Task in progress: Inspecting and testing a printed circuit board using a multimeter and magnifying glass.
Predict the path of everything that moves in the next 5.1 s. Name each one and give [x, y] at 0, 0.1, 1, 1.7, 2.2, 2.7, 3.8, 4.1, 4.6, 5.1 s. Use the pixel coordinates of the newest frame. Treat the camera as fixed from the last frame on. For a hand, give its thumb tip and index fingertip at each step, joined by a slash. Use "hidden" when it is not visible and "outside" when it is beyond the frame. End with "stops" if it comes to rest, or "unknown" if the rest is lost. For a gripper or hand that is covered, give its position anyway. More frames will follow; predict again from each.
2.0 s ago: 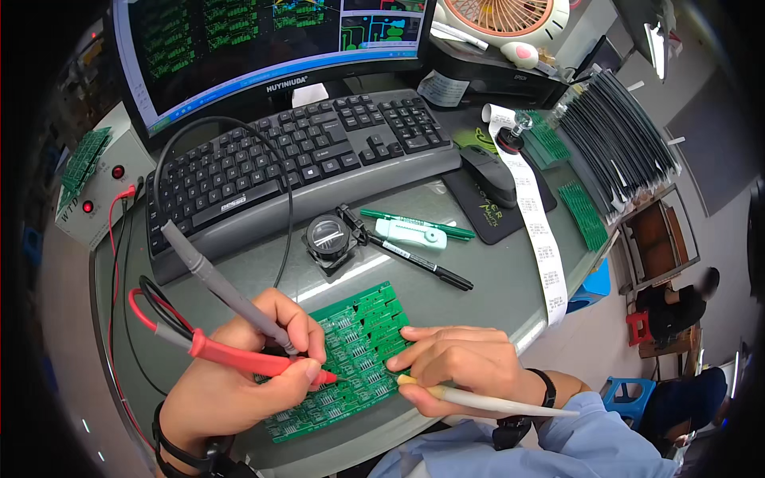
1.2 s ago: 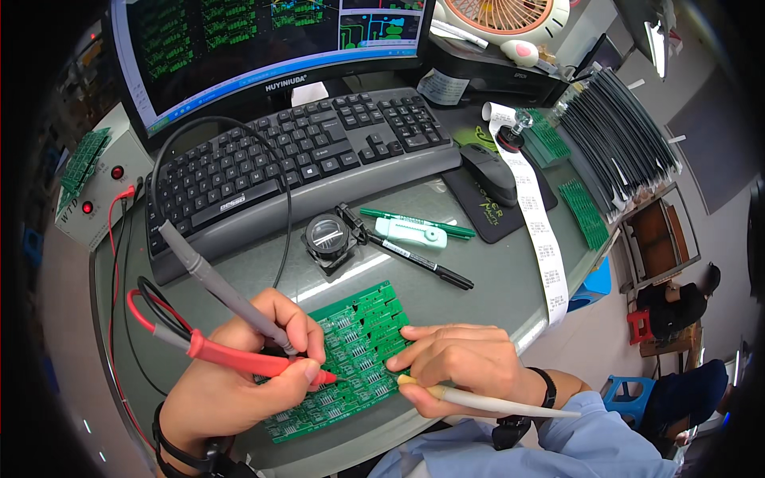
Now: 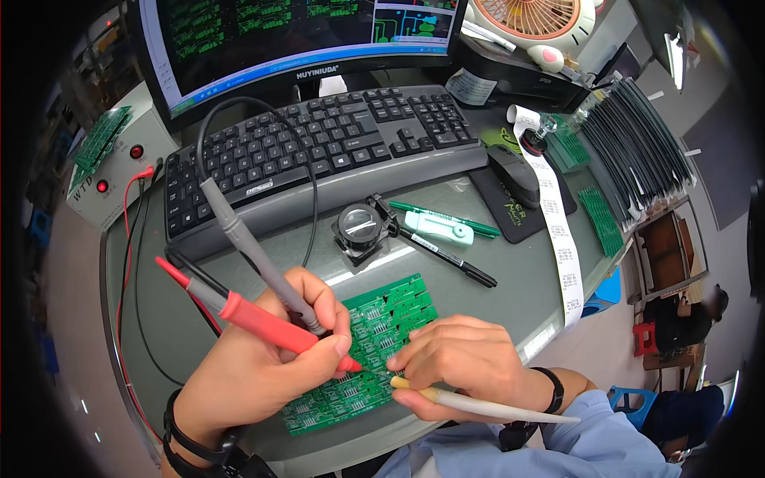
red test probe: [273, 329] [273, 329] hidden [284, 326] [285, 323] [196, 275] [161, 254] [185, 372] [207, 366] [209, 371]
gray test probe: [263, 263] [264, 263] hidden [272, 263] [270, 258] [169, 220] [142, 229] [175, 318] [188, 325] [193, 331]
white-handled craft knife: [478, 406] [479, 407] [478, 405] [461, 162] [471, 164] [423, 332] [428, 358] [558, 333] [447, 304] [445, 307]
green circuit board panel: [361, 353] [361, 353] [361, 353] [361, 353] [361, 353] [346, 359] [348, 363] [404, 353] [350, 330] [352, 338]
right hand: [399, 389]/[423, 382] [398, 390]/[424, 382] [399, 390]/[423, 383] [450, 134]/[448, 134] [455, 129]/[462, 137] [387, 367]/[368, 292] [368, 425]/[264, 293] [490, 392]/[397, 203] [426, 353]/[406, 304] [421, 362]/[408, 307]

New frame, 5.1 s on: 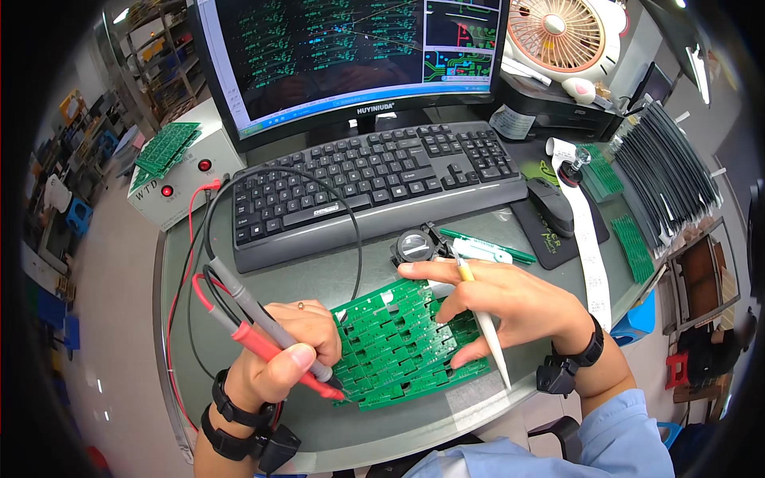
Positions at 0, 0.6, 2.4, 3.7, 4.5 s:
red test probe: [275, 356] [271, 358] [294, 360] [251, 383] [262, 384]
gray test probe: [265, 321] [254, 318] [293, 321] [444, 366] [443, 372]
white-handled craft knife: [483, 319] [485, 319] [423, 346] [450, 380] [445, 383]
green circuit board panel: [400, 343] [402, 343] [348, 396] stops
left hand: [313, 352]/[310, 366] [299, 352]/[303, 365] [332, 358]/[347, 370] [307, 388]/[295, 375] [315, 390]/[301, 379]
right hand: [458, 366]/[452, 317] [460, 367]/[451, 317] [356, 373]/[352, 315] [387, 397]/[406, 371] [384, 403]/[401, 377]

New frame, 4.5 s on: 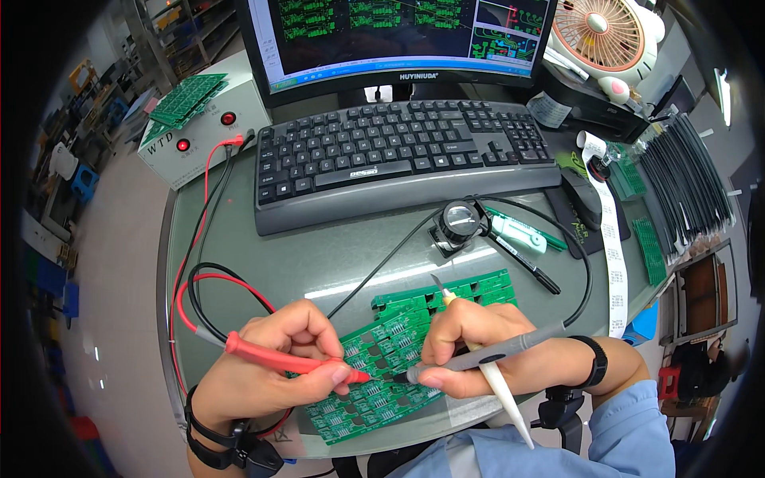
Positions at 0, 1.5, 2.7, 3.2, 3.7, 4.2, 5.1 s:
red test probe: [285, 362] [286, 366] [221, 352] [249, 371] [310, 422] hidden hidden
gray test probe: [488, 354] [471, 352] [204, 311] [234, 324] [307, 378] [288, 384] hidden
white-handled craft knife: [489, 366] [477, 370] [400, 362] [482, 342] [499, 243] [545, 229] [508, 321]
green circuit board panel: [382, 375] [382, 375] [323, 312] [443, 333] [453, 324] stops
black folding magnifier: [458, 226] [458, 226] [458, 226] [458, 226] [446, 233] [482, 194] [449, 333]
left hand: [346, 370]/[329, 357] [345, 373]/[331, 355] [197, 300]/[261, 334] [233, 327]/[315, 370] [379, 430]/[380, 436] [381, 440]/[375, 432] [383, 435]/[370, 428]
right hand: [423, 386]/[443, 357] [416, 384]/[435, 357] [351, 425]/[290, 285] [462, 376]/[457, 308] [484, 245]/[492, 220] [507, 194]/[509, 192] [488, 327]/[485, 307]

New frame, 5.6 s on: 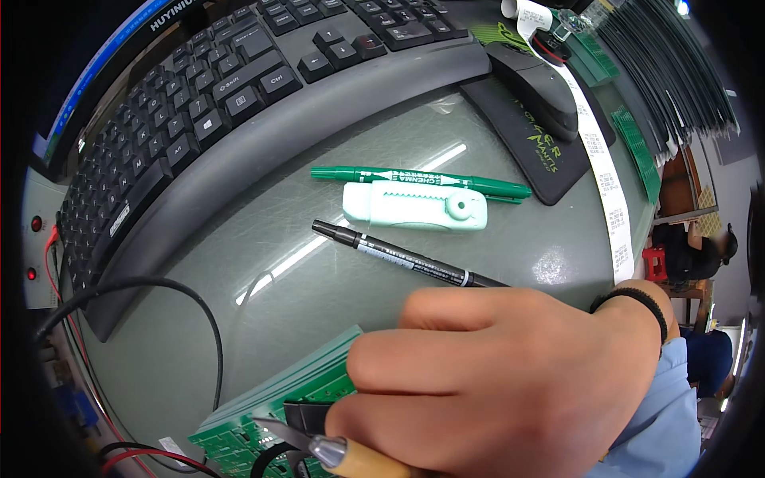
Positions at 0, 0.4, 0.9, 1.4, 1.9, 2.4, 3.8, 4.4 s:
white-handled craft knife: [365, 461] [325, 463] [391, 445] [365, 280] outside [521, 476] outside outside
black folding magnifier: [305, 442] [308, 439] [317, 468] [236, 274] [170, 332] stops
right hand: outside [396, 475]/[399, 475] [391, 457]/[389, 452] [291, 250]/[315, 213] outside outside/[390, 476] [415, 476]/outside [423, 477]/outside

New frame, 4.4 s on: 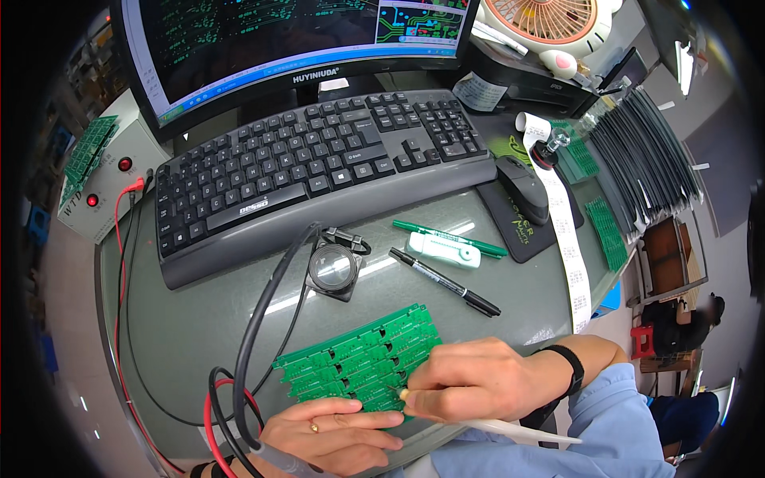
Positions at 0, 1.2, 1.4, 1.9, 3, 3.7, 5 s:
white-handled craft knife: [488, 424] [491, 410] [484, 428] [481, 431] [488, 421] [480, 433] [480, 390]
right hand: [431, 408]/[427, 401] [420, 403]/[434, 394] [425, 410]/[434, 401] [414, 404]/[414, 397] [423, 408]/[433, 399] [411, 407]/[418, 399] [443, 391]/[422, 393]

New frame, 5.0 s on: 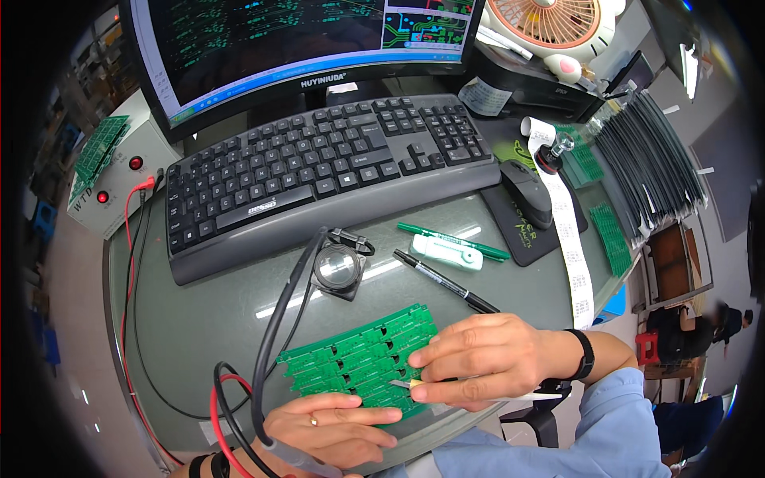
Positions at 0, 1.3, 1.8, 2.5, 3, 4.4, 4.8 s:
red test probe: hidden hidden hidden [175, 406] [248, 391] [236, 378] [235, 379]
gray test probe: [305, 461] [301, 464] [301, 461] [154, 369] [257, 334] [229, 324] [228, 325]
white-handled craft knife: [478, 391] [474, 389] [474, 387] [512, 222] [532, 286] [467, 340] [468, 341]
green marker pen: [453, 240] [453, 240] [453, 240] [466, 219] [411, 355] [488, 353] [490, 354]
left hand: outside/[370, 462] outside/[366, 464] outside/[368, 462] [199, 387]/[262, 396] [293, 372]/[307, 411] [282, 352]/[302, 411] [281, 353]/[303, 411]
right hand: [442, 390]/[421, 392] [445, 385]/[418, 386] [444, 382]/[418, 384] [509, 232]/[507, 219] [474, 352]/[474, 313] [413, 383]/[436, 362] [413, 383]/[437, 364]

